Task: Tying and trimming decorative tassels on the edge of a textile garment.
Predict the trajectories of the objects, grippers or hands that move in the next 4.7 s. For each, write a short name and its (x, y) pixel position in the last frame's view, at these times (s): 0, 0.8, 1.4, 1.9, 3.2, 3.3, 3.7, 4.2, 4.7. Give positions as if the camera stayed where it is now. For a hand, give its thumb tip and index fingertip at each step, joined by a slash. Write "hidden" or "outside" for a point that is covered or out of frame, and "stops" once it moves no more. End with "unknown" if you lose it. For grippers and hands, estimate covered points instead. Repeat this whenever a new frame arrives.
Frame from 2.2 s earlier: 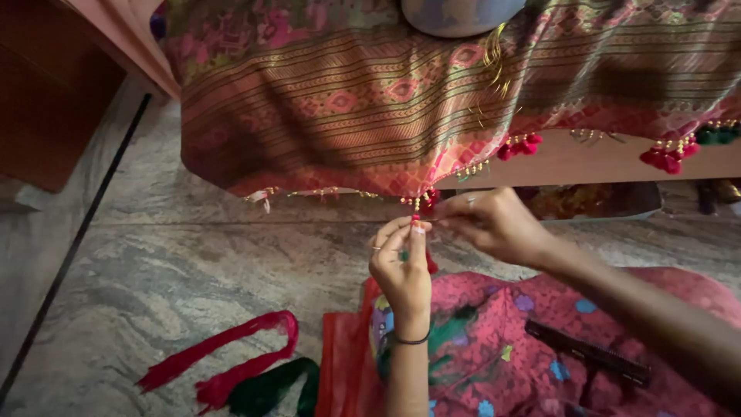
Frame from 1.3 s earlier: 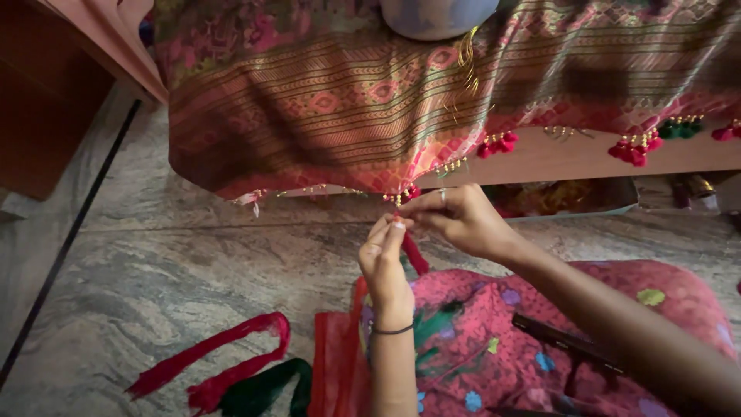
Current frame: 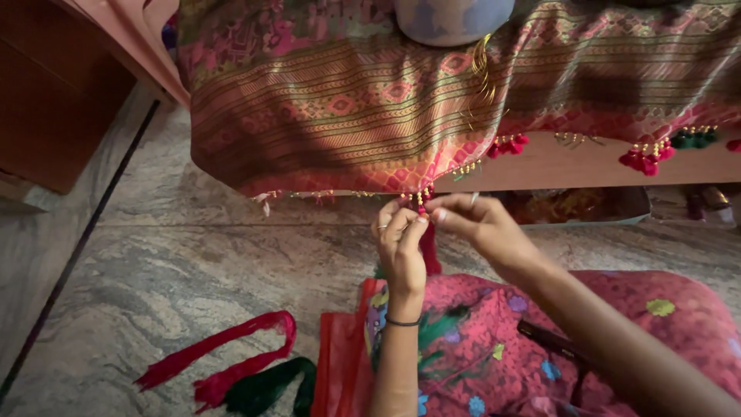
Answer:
red silk thread bundle: (430, 248) (424, 244) (429, 245) (423, 246) (421, 244) (422, 248) (425, 240) (432, 242) (410, 250)
left hand: (422, 219)/(424, 226) (404, 222)/(405, 214) (415, 220)/(411, 215) (403, 214)/(405, 216) (407, 212)/(405, 209) (404, 211)/(405, 209) (414, 209)/(413, 207) (406, 213)/(437, 224) (367, 203)/(385, 220)
right hand: (438, 211)/(430, 211) (436, 215)/(433, 216) (434, 221)/(425, 209) (434, 223)/(437, 223) (426, 214)/(425, 205) (423, 222)/(422, 210) (432, 212)/(434, 208) (439, 192)/(437, 190) (448, 195)/(450, 196)

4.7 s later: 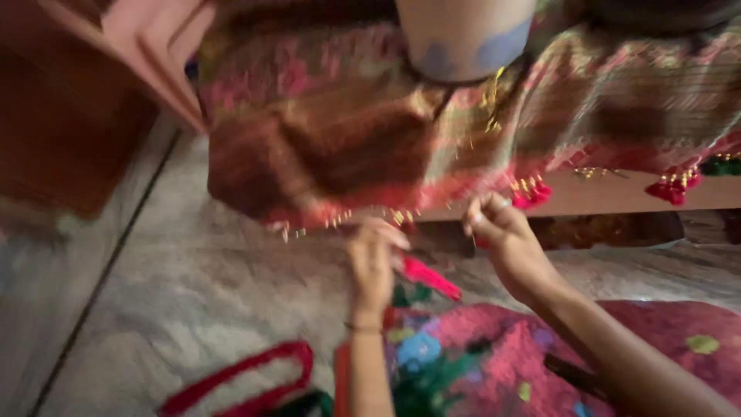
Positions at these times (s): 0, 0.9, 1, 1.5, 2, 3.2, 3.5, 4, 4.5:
red silk thread bundle: (426, 277) (447, 263) (444, 262) (421, 259) (423, 245) (446, 234) (444, 236) (452, 270) (444, 286)
black-handled scissors: hidden outside outside outside (540, 341) (571, 317) (581, 315) (592, 284) (587, 260)
left hand: (381, 228)/(400, 244) (414, 235)/(410, 234) (412, 238)/(409, 238) (407, 237)/(408, 236) (402, 248)/(405, 247) (433, 208)/(425, 194) (429, 208)/(430, 204) (434, 227)/(449, 230) (440, 252)/(451, 250)
right hand: (465, 218)/(467, 220) outside outside outside (596, 387)/(586, 384) (616, 367)/(610, 330) (620, 360)/(621, 330) (642, 340)/(649, 323) (641, 314)/(635, 277)

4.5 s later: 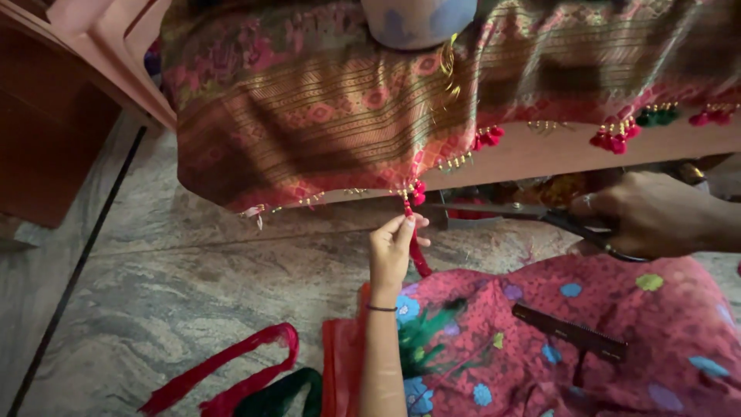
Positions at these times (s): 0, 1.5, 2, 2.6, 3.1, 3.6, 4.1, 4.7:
red silk thread bundle: (417, 250) (418, 252) (449, 231) (534, 240) (505, 238) (573, 280) (563, 262) (614, 286)
black-handled scissors: (538, 213) (528, 224) hidden hidden hidden hidden outside outside
left hand: (410, 219)/(420, 217) (406, 220)/(417, 217) (441, 202)/(452, 194) (510, 199)/(523, 194) (463, 187)/(467, 185) (464, 192)/(465, 193) (642, 304)/(652, 277) (641, 334)/(638, 328)
right hand: (583, 254)/(579, 224) (559, 268)/(551, 228) (643, 407)/(626, 382) (574, 302)/(565, 286) (546, 292)/(542, 292) (654, 330)/(658, 303) (642, 312)/(658, 301) (667, 331)/(658, 330)

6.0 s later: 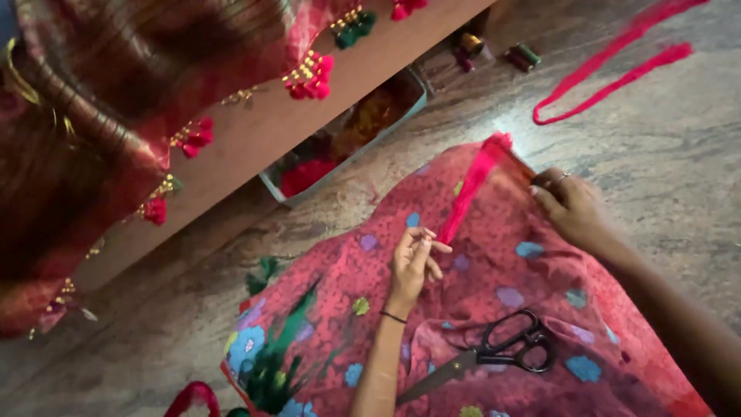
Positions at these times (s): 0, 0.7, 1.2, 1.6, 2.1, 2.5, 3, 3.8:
red silk thread bundle: (469, 191) (459, 205) (461, 218) (460, 218) (456, 221) (457, 225) (451, 234) (453, 236)
dark brown comb: (519, 166) (513, 178) (551, 163) (519, 169) (524, 140) (477, 193) (486, 195) (498, 189)
left hand: (427, 239)/(433, 238) (429, 252)/(436, 250) (433, 266)/(440, 263) (415, 269)/(423, 264) (425, 268)/(430, 250) (413, 275)/(418, 258) (403, 285)/(402, 275) (415, 290)/(415, 281)
right hand: (525, 200)/(522, 197) (515, 192)/(513, 173) (549, 166)/(553, 154) (529, 189)/(537, 178) (518, 168)/(521, 164) (504, 187)/(507, 186) (507, 190)/(510, 189) (500, 197)/(507, 185)

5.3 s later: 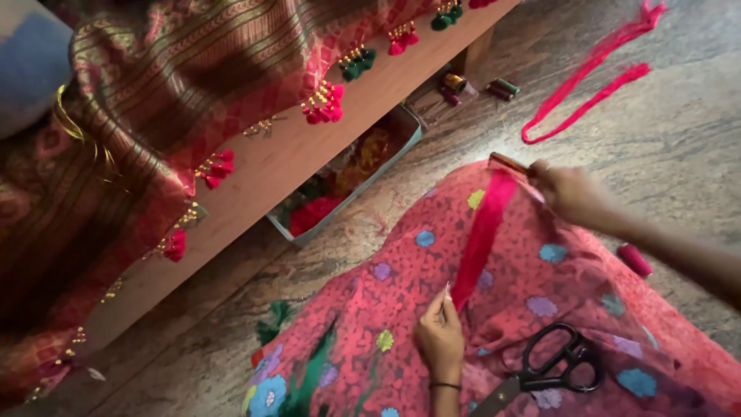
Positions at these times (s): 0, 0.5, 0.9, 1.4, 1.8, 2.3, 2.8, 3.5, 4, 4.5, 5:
red silk thread bundle: (480, 241) (479, 244) (483, 233) (482, 240) (472, 243) (473, 247) (473, 247) (473, 245) (483, 239) (411, 278) (380, 322)
dark brown comb: (513, 166) (515, 197) (537, 182) (548, 153) (536, 167) (509, 189) (506, 138) (511, 180) (544, 312) (493, 296) (493, 296)
left hand: (445, 296)/(443, 288) (444, 296)/(442, 289) (446, 295)/(443, 286) (446, 300)/(443, 292) (437, 301)/(431, 292) (439, 301)/(432, 293) (440, 303)/(432, 293) (438, 302)/(433, 294) (444, 293)/(443, 290) (311, 287)/(299, 266) (196, 265)/(194, 254)
right hand: (531, 193)/(526, 181) (534, 204)/(519, 192) (543, 190)/(524, 174) (564, 176)/(563, 171) (553, 188)/(556, 175) (536, 192)/(524, 175) (514, 164)/(510, 149) (545, 194)/(519, 173) (515, 293)/(506, 287) (397, 258)/(394, 254) (394, 316)/(391, 314)

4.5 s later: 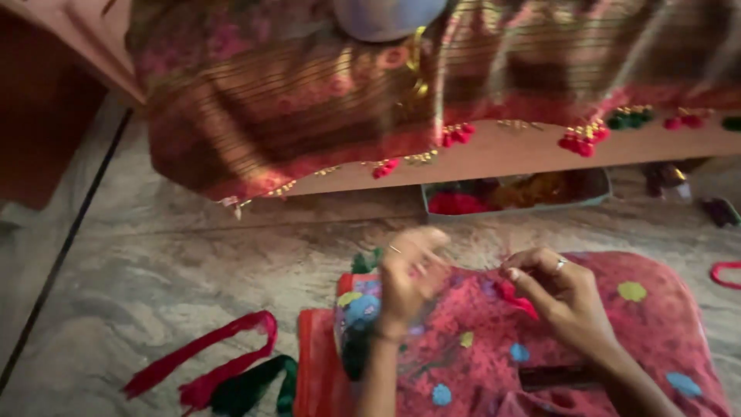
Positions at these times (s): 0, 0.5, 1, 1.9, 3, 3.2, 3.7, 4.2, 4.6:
red silk thread bundle: (516, 299) (460, 318) (454, 305) (332, 257) (319, 224) (317, 224) (328, 249) (338, 263) (327, 239)
left hand: (444, 257)/(443, 238) (341, 194)/(342, 185) (326, 195)/(328, 190) (314, 225)/(318, 222) stops
right hand: (515, 277)/(511, 273) (477, 320)/(472, 317) (463, 323)/(460, 323) (324, 224)/(322, 219) stops

